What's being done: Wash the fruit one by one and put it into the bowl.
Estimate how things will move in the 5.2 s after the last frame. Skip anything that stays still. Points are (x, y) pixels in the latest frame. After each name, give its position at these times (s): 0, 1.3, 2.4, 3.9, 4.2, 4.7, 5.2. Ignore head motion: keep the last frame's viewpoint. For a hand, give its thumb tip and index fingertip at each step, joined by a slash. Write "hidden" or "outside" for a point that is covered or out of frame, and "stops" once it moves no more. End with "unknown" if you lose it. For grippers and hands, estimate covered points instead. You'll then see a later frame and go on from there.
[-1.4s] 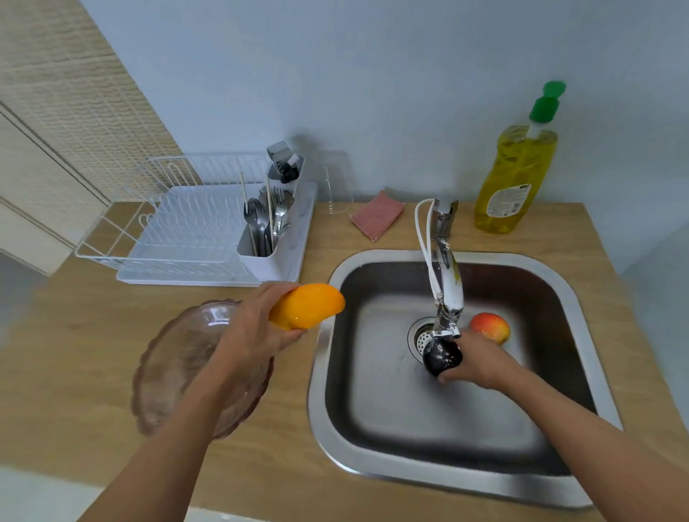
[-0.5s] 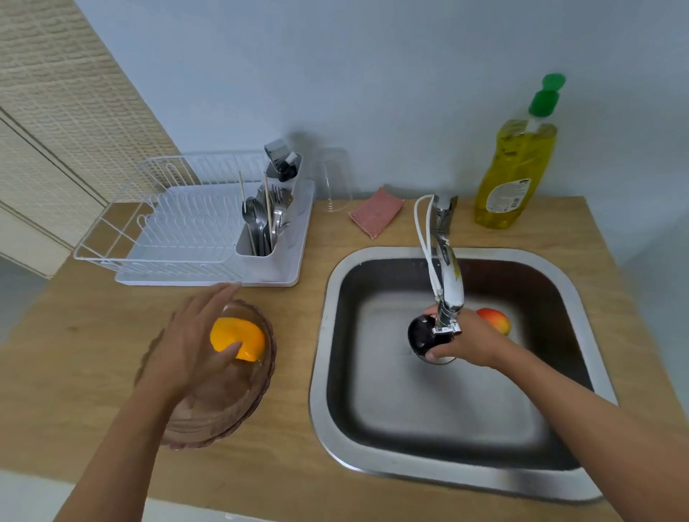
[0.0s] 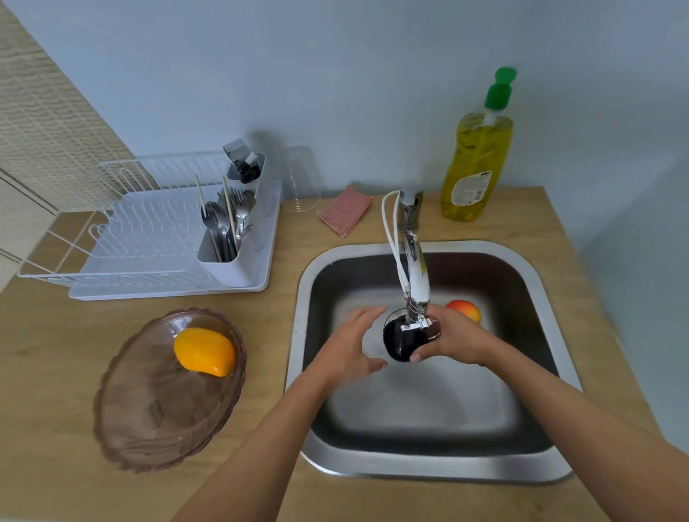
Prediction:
left hand: (389, 363)/(386, 305) (408, 359)/(402, 313) (410, 363)/(402, 314) (405, 367)/(404, 316) (409, 363)/(406, 314) (407, 360)/(403, 316) (404, 357)/(398, 315)
right hand: (411, 363)/(408, 327) (415, 351)/(408, 313) (416, 356)/(412, 315) (420, 356)/(415, 322) (416, 358)/(413, 316) (413, 339)/(410, 318) (410, 357)/(411, 321)

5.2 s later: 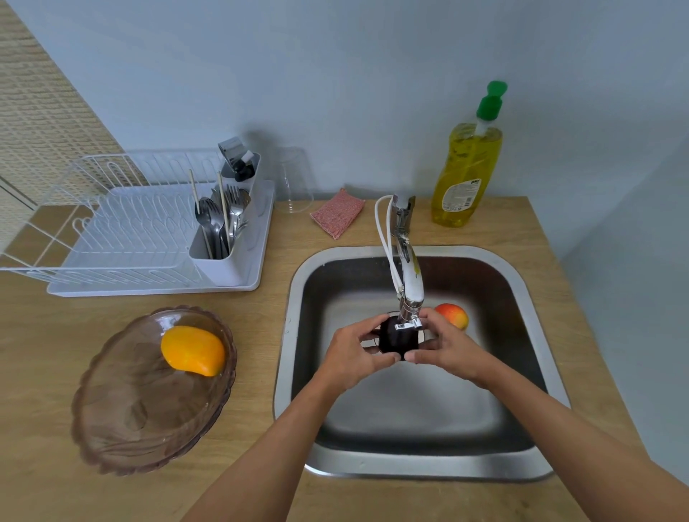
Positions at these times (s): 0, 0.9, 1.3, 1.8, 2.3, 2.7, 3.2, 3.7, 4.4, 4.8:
dark purple plum: (398, 337) (396, 335) (373, 334) (330, 325) (160, 361) (130, 389) (131, 380) stops
red-yellow apple: (451, 317) (451, 317) (449, 319) (443, 318) (388, 339) (372, 339) (381, 340) (400, 342) stops
left hand: (396, 357)/(391, 315) (400, 359)/(396, 314) (375, 361)/(367, 317) (336, 354)/(321, 303) (170, 396)/(150, 345) (136, 424)/(128, 368) (265, 375)/(256, 324) (401, 367)/(397, 315) (405, 365)/(393, 317) (409, 366)/(397, 320)
right hand: (402, 357)/(403, 322) (408, 332)/(407, 318) (453, 350)/(455, 310) (436, 336)/(443, 307) (391, 360)/(389, 328) (380, 358)/(377, 323) (390, 360)/(387, 321) (409, 359)/(403, 322) (403, 363)/(401, 317) (404, 362)/(404, 320)

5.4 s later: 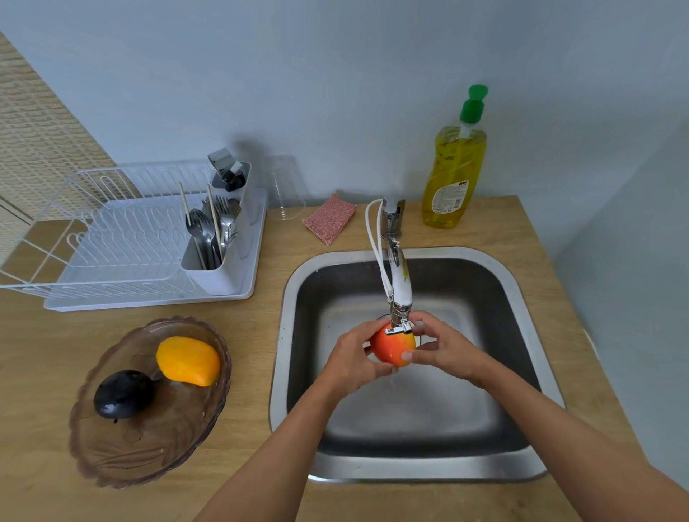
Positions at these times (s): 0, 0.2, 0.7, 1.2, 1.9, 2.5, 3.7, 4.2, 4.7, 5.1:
red-yellow apple: (393, 343) (392, 340) (393, 339) (392, 341) (393, 338) (391, 343) (386, 340) (332, 334) (204, 351) (174, 399)
left hand: (400, 369)/(392, 319) (398, 364)/(386, 317) (397, 360)/(386, 318) (401, 358)/(387, 322) (397, 358)/(388, 319) (398, 365)/(386, 323) (394, 360)/(382, 317) (340, 359)/(324, 313) (205, 385)/(182, 336) (168, 438)/(151, 384)
right hand: (398, 357)/(398, 321) (403, 360)/(399, 321) (399, 354)/(398, 317) (404, 364)/(394, 320) (400, 362)/(397, 316) (396, 358)/(395, 321) (402, 328)/(400, 306) (374, 232)/(382, 200) (350, 246)/(367, 209) (344, 253)/(360, 214)

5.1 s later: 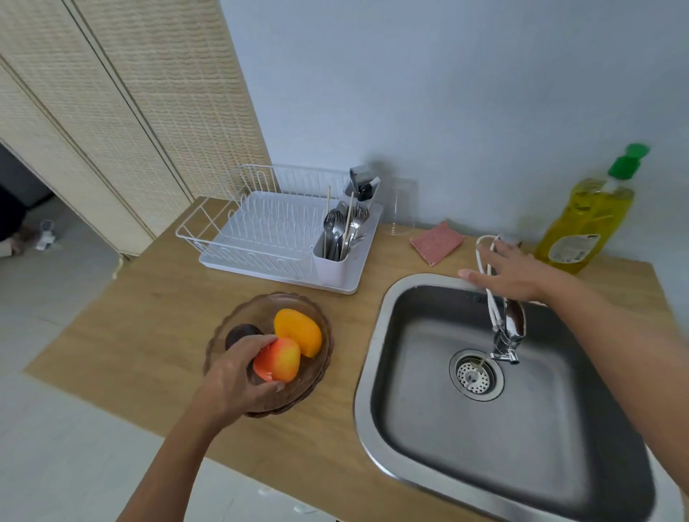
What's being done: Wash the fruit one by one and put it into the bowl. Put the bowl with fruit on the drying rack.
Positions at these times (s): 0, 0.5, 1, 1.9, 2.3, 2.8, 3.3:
yellow-orange mango: (298, 332) (298, 332) (298, 332) (271, 307) (248, 218) (271, 179) (284, 180)
dark purple plum: (243, 340) (243, 340) (243, 340) (218, 324) (196, 234) (230, 190) (245, 190)
red-yellow apple: (277, 361) (279, 374) (279, 374) (257, 366) (237, 269) (264, 217) (277, 216)
brown scalloped glass bowl: (269, 354) (269, 354) (262, 355) (242, 336) (217, 240) (247, 192) (262, 192)
left hand: (282, 385)/(277, 339) (276, 376)/(263, 341) (225, 334)/(218, 303) (186, 320)/(203, 281) (163, 231)/(183, 194) (205, 193)/(224, 167) (224, 190)/(236, 167)
right hand: (463, 273)/(477, 243) (383, 309)/(397, 268) (297, 352)/(331, 309) (278, 342)/(303, 288) (257, 249)/(275, 202) (282, 204)/(278, 172) (291, 203)/(297, 172)

